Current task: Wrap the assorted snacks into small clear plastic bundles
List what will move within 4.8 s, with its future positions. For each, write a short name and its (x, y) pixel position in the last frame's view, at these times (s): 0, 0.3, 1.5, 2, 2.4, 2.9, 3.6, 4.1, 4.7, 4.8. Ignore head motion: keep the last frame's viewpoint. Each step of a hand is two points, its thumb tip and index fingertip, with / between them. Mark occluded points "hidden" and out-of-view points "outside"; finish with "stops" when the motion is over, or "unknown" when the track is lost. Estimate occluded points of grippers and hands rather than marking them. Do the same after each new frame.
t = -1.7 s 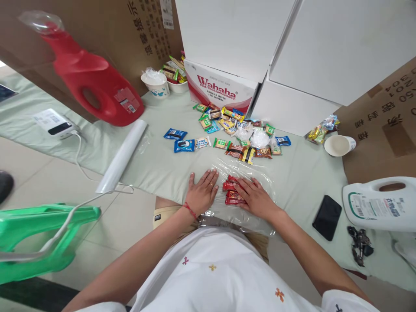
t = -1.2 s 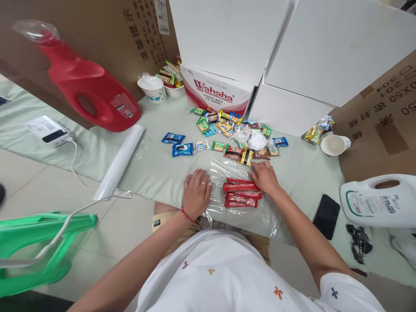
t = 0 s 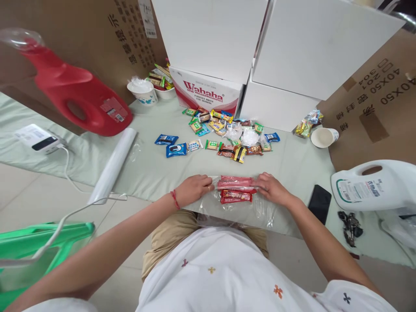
clear plastic wrap sheet: (237, 198) (236, 200) (235, 191) (235, 191) (234, 190) (235, 190) (236, 189) (239, 187) stops
right hand: (258, 187)/(249, 185) (264, 201)/(253, 193) (254, 174)/(254, 179) (253, 172)/(254, 177) (253, 172)/(253, 176) (254, 172)/(255, 177) (254, 173)/(254, 178) (255, 165)/(254, 167) (256, 174)/(256, 174) (254, 176)/(256, 176)

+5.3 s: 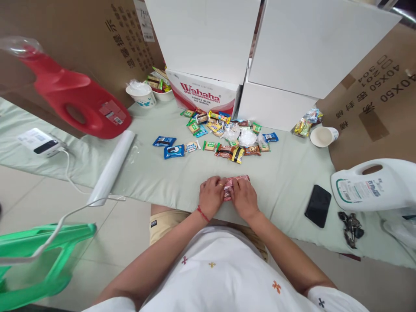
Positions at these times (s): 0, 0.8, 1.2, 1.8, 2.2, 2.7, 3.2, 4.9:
bunch of red snack packets: (234, 185) (232, 187) (235, 183) (232, 187) (233, 186) (235, 185) (235, 187) (243, 189)
clear plastic wrap sheet: (234, 185) (230, 188) (235, 183) (230, 188) (233, 186) (235, 185) (235, 187) (243, 189)
left hand: (221, 186)/(224, 180) (216, 188)/(213, 191) (234, 185)/(232, 185) (201, 186)/(204, 186) (222, 188)/(223, 192) (233, 207)/(235, 187) (235, 202)/(236, 185) (239, 187)/(243, 185)
right hand: (232, 187)/(230, 181) (231, 192)/(233, 181) (232, 194)/(232, 181) (230, 199)/(231, 186) (230, 199)/(231, 186) (235, 206)/(235, 184) (244, 198)/(248, 178) (244, 200)/(246, 187)

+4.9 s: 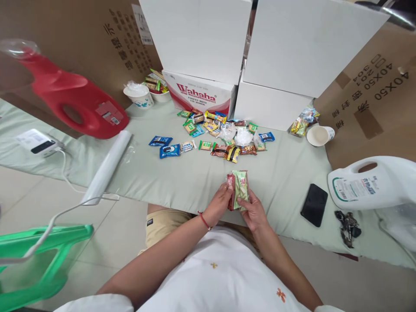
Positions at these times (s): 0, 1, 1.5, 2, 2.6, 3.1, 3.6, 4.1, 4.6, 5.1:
bunch of red snack packets: (238, 189) (282, 148) (297, 134) stops
clear plastic wrap sheet: (238, 189) (282, 148) (297, 134) stops
folded clear plastic piece: (259, 141) (259, 141) (259, 141) (253, 151) (220, 176) (232, 169) stops
clear plastic wrap sheet: hidden hidden hidden hidden hidden (240, 134) (236, 140) (228, 146) (232, 148) (224, 149)
crumpled wad of clear plastic: (243, 137) (243, 137) (243, 137) (243, 137) (243, 137) (243, 137) (245, 144) (269, 138) (251, 134) (251, 134)
left hand: (234, 186)/(238, 184) (196, 182)/(194, 170) (196, 182)/(195, 171) (193, 181)/(189, 170) (207, 160)/(207, 169) (236, 156)/(232, 162) (229, 153)/(228, 149) (225, 147)/(225, 153) (225, 146)/(223, 151) (223, 144)/(222, 150)

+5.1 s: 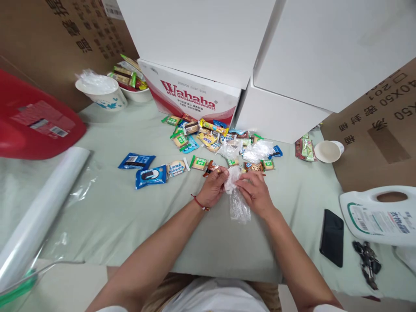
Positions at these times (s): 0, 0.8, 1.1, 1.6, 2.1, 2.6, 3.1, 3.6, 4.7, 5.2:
clear plastic wrap sheet: (233, 179) (264, 216) (270, 233) (272, 233) (263, 223) (268, 227) (260, 242) (268, 246) (248, 232) (226, 245)
left hand: (232, 174)/(228, 176) (239, 211)/(234, 210) (265, 260)/(253, 237) (254, 242)/(251, 245) (256, 246)/(256, 244) (257, 250)/(250, 229) (253, 237)/(245, 239) (224, 237)/(228, 235) (207, 230)/(202, 233) (161, 257)/(154, 260)
right hand: (239, 187)/(232, 183) (286, 197)/(284, 195) (286, 211)/(284, 207) (297, 217)/(290, 212) (271, 231)/(268, 229) (281, 231)/(278, 230) (262, 261)/(264, 240) (274, 243)/(272, 239) (278, 242)/(271, 237) (277, 245)/(270, 246)

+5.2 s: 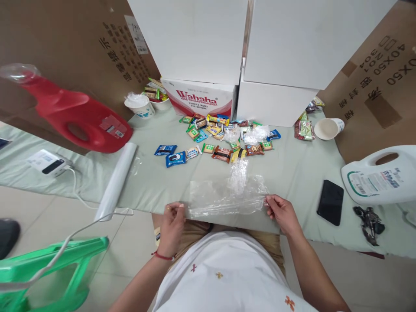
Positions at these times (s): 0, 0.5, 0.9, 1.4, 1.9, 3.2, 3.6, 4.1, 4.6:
clear plastic wrap sheet: (228, 196) (229, 203) (234, 199) (221, 203) (210, 195) (213, 196) (219, 196) stops
yellow snack packet with dark stripe: (239, 155) (239, 155) (239, 155) (239, 155) (239, 155) (239, 155) (239, 155) (240, 151) (205, 186)
left hand: (185, 202)/(181, 207) (251, 212)/(246, 203) (243, 198)/(244, 200) (191, 190)/(187, 195) (192, 192)/(196, 187) (196, 214)/(195, 186) (190, 186)/(195, 178) (205, 188)/(204, 173) (202, 187)/(204, 173)
right hand: (266, 196)/(264, 202) (264, 189)/(262, 196) (256, 202)/(261, 190) (249, 195)/(249, 195) (226, 183)/(229, 183) (237, 219)/(227, 201) (252, 169)/(243, 161) (244, 158)/(241, 149) (213, 166)/(215, 161)

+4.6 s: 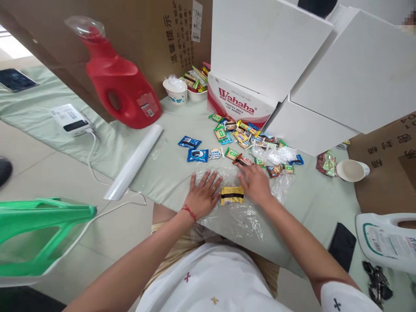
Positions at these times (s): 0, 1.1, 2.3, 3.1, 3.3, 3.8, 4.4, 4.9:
clear plastic wrap sheet: (234, 206) (234, 206) (234, 206) (227, 204) (229, 214) (228, 212) (227, 211) (227, 208)
yellow snack packet with dark stripe: (232, 196) (232, 196) (221, 199) (225, 200) stops
yellow snack packet: (242, 139) (231, 192) (223, 195) (226, 197) stops
right hand: (238, 175)/(238, 170) (231, 205)/(227, 183) (222, 209)/(217, 185) (239, 180)/(234, 179) (241, 199)/(229, 195) (247, 235)/(240, 230) (238, 203)/(235, 195) (246, 219)/(239, 219)

